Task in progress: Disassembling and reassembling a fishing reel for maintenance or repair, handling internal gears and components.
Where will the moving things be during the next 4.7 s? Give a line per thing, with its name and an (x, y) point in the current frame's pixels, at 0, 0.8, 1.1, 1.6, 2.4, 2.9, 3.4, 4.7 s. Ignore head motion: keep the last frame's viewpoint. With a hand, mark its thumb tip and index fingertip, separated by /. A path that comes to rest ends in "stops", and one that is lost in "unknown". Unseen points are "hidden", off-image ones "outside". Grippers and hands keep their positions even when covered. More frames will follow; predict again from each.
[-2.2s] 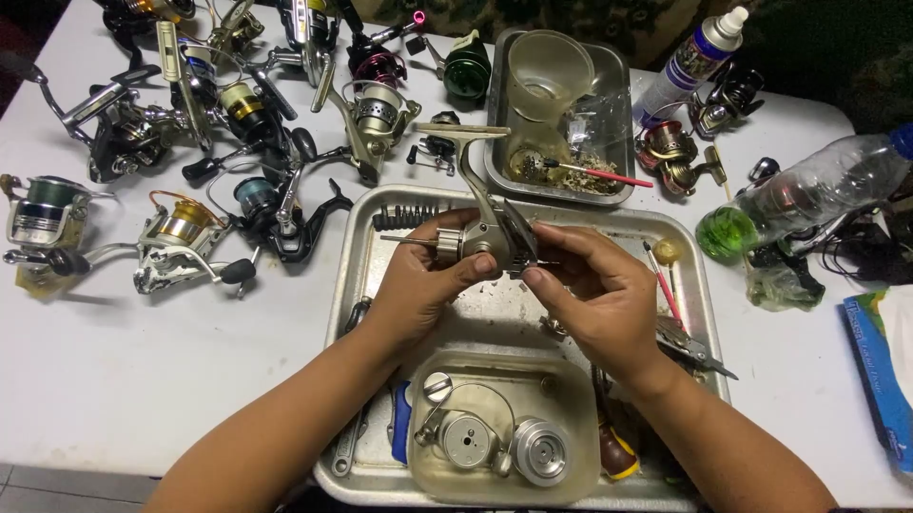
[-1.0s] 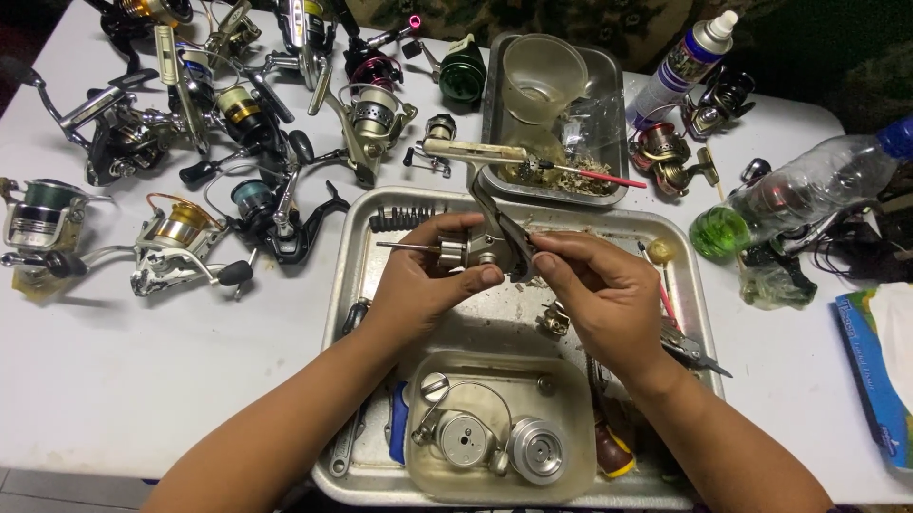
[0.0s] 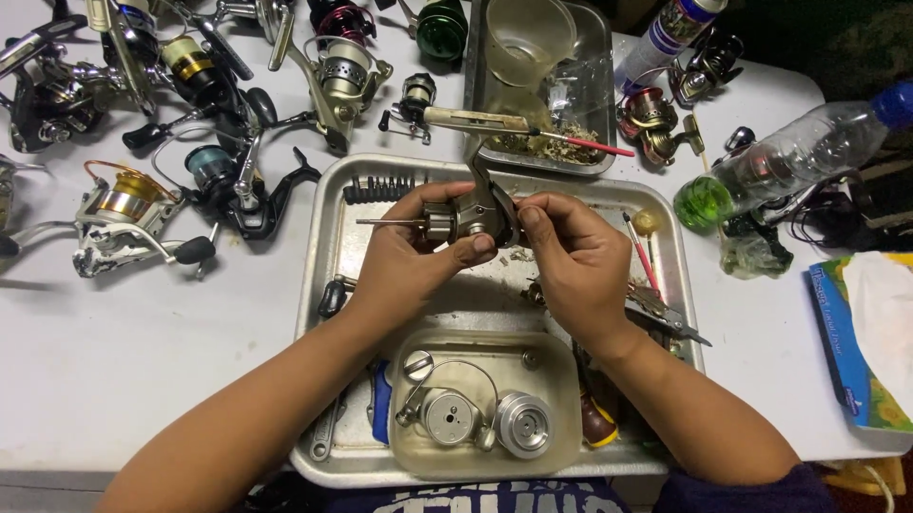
silver spinning reel body: (479, 215) (477, 213) (475, 217) (483, 221) (490, 227) (496, 231) (483, 219) (482, 214)
left hand: (491, 242)/(472, 184) (494, 244)/(468, 192) (496, 246)/(473, 194) (503, 256)/(482, 201) (502, 262)/(486, 207) (508, 269)/(491, 214) (490, 245)/(479, 206) (488, 243)/(474, 197)
right hand: (532, 209)/(521, 206) (521, 193)/(510, 184) (511, 209)/(503, 188) (508, 230)/(514, 186) (516, 237)/(521, 203) (522, 235)/(524, 201) (513, 262)/(509, 189) (499, 246)/(508, 185)

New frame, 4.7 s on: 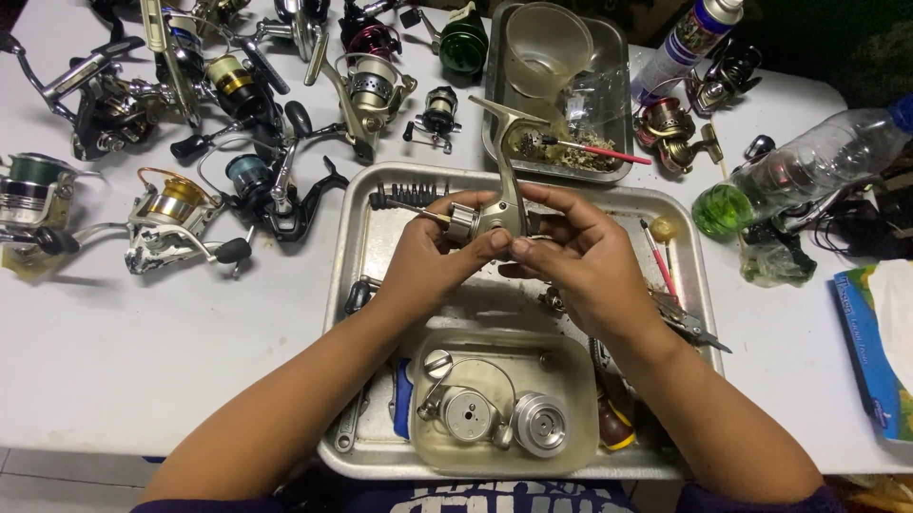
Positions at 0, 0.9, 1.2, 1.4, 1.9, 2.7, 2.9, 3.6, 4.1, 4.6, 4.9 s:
silver spinning reel body: (501, 217) (472, 213) (428, 188) (421, 183) (376, 171) (338, 174) (327, 175) (323, 154) (431, 194) (467, 211) (471, 214)
small chrome reel end cap: (552, 301) (552, 301) (552, 301) (552, 301) (552, 301) (552, 301) (552, 301) (552, 301) (551, 300) (563, 201) (546, 212)
left hand: (506, 243)/(493, 201) (480, 226)/(492, 197) (411, 176)/(442, 168) (405, 179)/(435, 160) (344, 168)/(384, 161) unknown
right hand: (517, 247)/(526, 189) (488, 278)/(518, 180) (573, 221)/(547, 194) (572, 218)/(554, 177) (518, 244)/(477, 207) (559, 209)/(532, 180) (586, 199)/(563, 143) (705, 235)/(698, 213) (557, 311)/(538, 289) (543, 229)/(555, 187) (535, 236)/(546, 183)

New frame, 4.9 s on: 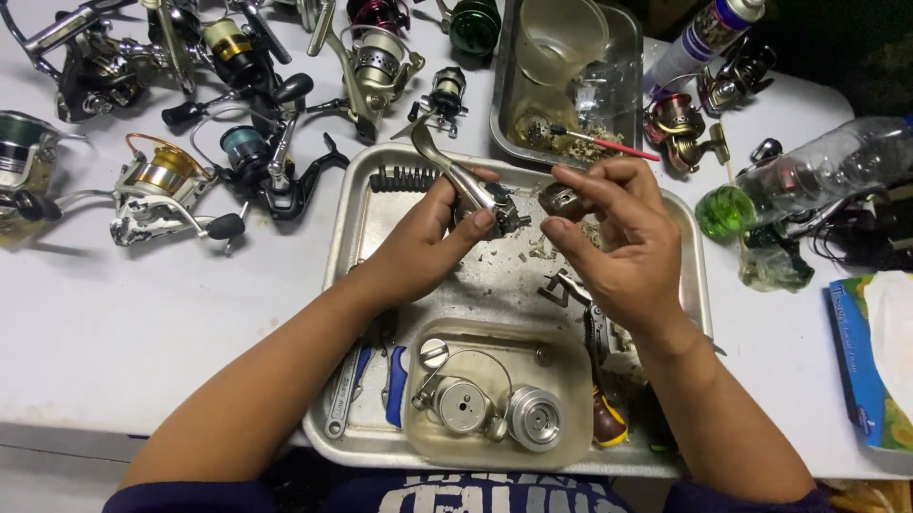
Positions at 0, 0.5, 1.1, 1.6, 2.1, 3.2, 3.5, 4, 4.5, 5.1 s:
silver spinning reel body: (482, 200) (480, 196) (481, 194) (481, 201) (481, 193) (489, 202) (488, 202) (488, 204) (487, 212) (492, 219)
small chrome reel end cap: (561, 201) (538, 215) (549, 209) (533, 217) (552, 202) (525, 224) (526, 222) (524, 222) (523, 227) (523, 236)
left hand: (488, 213)/(496, 180) (493, 223)/(496, 184) (492, 216)/(490, 176) (500, 226)/(494, 185) (480, 212)/(477, 199) (501, 226)/(500, 186) (500, 225)/(499, 188) (492, 221)/(486, 215) (499, 208)/(486, 241) (501, 216)/(488, 248)
right hand: (549, 226)/(564, 171) (529, 244)/(544, 187) (547, 231)/(553, 188) (530, 245)/(542, 197) (556, 228)/(556, 186) (534, 242)/(544, 209) (533, 243)/(547, 209) (535, 238)/(544, 212) (523, 239)/(527, 206) (527, 249)/(524, 219)

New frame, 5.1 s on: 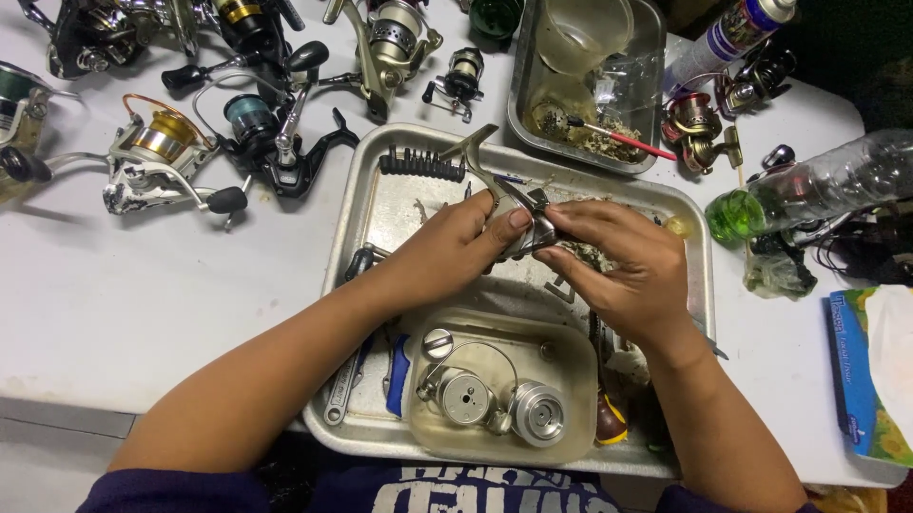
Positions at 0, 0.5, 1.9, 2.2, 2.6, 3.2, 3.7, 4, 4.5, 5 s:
silver spinning reel body: (511, 211) (503, 226) (464, 178) (466, 180) (479, 192) (488, 208) (502, 222) (492, 219) (480, 203) (473, 201)
small chrome reel end cap: (541, 231) (529, 248) (479, 199) (484, 199) (501, 212) (510, 228) (519, 249) (506, 243) (492, 229) (491, 229)
long red-handled screwdriver: hidden hidden (634, 273) (634, 273) (634, 273) (634, 273) (634, 273) (634, 273) (634, 273) (711, 272)
left hand: (522, 208)/(502, 241) (541, 278)/(526, 195) (493, 217)/(483, 159) (493, 221)/(484, 151) (508, 235)/(494, 172) (519, 259)/(501, 188) (528, 271)/(517, 196) (515, 268)/(510, 202) (507, 246)/(491, 190) (499, 245)/(492, 185)
right hand: (546, 245)/(546, 213) (531, 265)/(540, 244) (491, 257)/(491, 247) (505, 241)/(503, 233) (544, 236)/(539, 227) (536, 246)/(534, 243) (537, 267)/(545, 248) (549, 260)/(547, 221) (677, 297)/(678, 268) (735, 305)/(735, 290)

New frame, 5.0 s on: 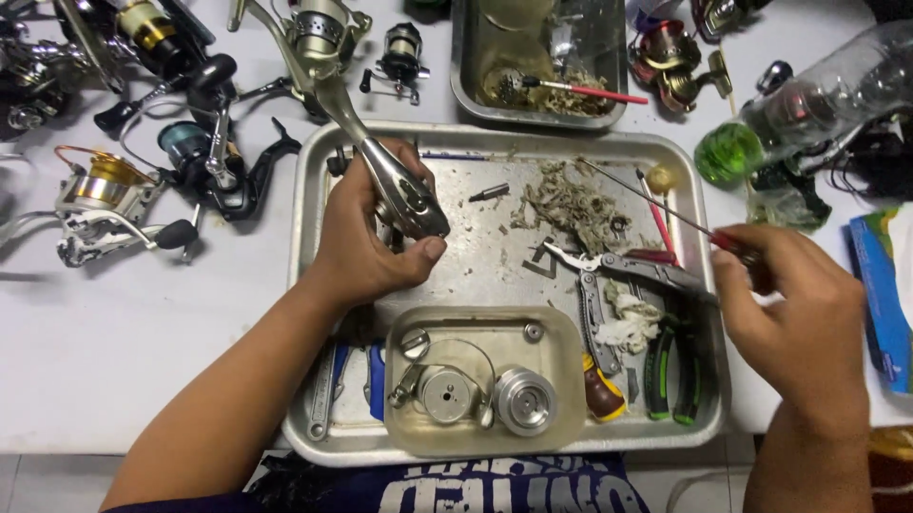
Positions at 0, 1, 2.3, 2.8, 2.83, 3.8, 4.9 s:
silver spinning reel body: (404, 197) (439, 166) (451, 167) (458, 174) (458, 174) stops
small chrome reel end cap: (429, 222) (465, 188) (476, 189) (484, 195) stops
long red-handled screwdriver: (692, 225) (636, 283) (615, 267) (616, 268) (616, 269) (615, 272) (604, 290)
left hand: (440, 239)/(423, 175) (473, 208)/(446, 139) (487, 211)/(452, 141) (494, 220)/(458, 146) (493, 219)/(457, 145) (495, 223)/(455, 149) (498, 232)/(459, 151)
right hand: (723, 257)/(722, 240) (690, 309)/(681, 283) (655, 307)/(670, 282) (655, 294)/(660, 277) (658, 294)/(655, 279) (645, 299)/(658, 285) (629, 319)/(624, 300)

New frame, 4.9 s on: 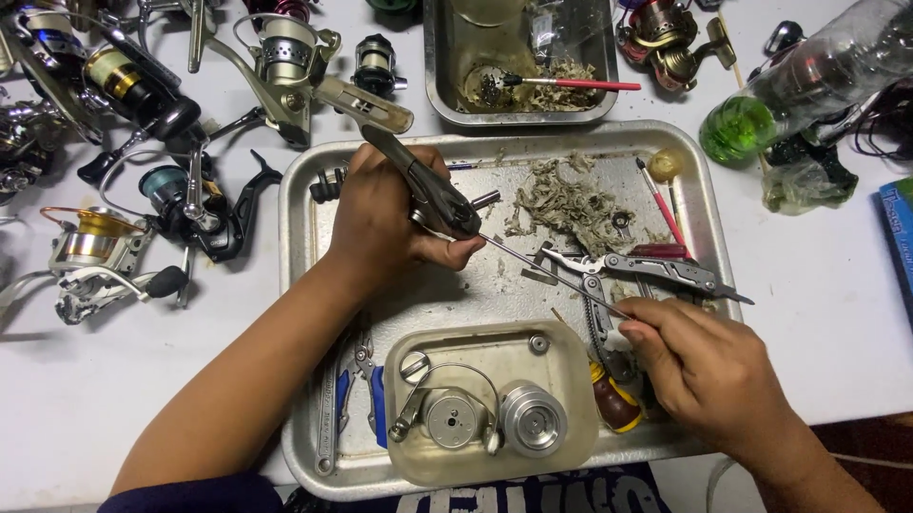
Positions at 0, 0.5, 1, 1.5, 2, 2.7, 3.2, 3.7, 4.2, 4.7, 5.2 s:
silver spinning reel body: (439, 200) (443, 206) (440, 204) (445, 209) (448, 214) (447, 220) (448, 217) stops
small chrome reel end cap: (465, 219) (468, 226) (466, 223) (469, 227) (473, 235) (472, 237) (473, 237) stops
long red-handled screwdriver: (599, 302) (585, 299) (592, 291) (571, 289) (568, 290) (572, 301) (570, 279) (574, 281) (566, 287) (573, 279) (600, 303)
left hand: (484, 249)/(432, 170) (485, 252)/(435, 174) (483, 248)/(432, 173) (488, 249)/(435, 168) (491, 253)/(442, 181) (483, 256)/(440, 187) (450, 221)/(439, 189) (481, 251)/(430, 177) (490, 257)/(441, 183) (490, 254)/(437, 180) (497, 257)/(444, 179)
right hand: (628, 331)/(622, 309) (625, 326)/(606, 306) (638, 320)/(623, 300) (626, 321)/(597, 299) (611, 314)/(586, 297) (597, 324)/(582, 304) (598, 297)/(586, 283) (602, 307)/(594, 290) (595, 313)/(572, 285) (600, 299)/(587, 284) (608, 320)/(597, 303)

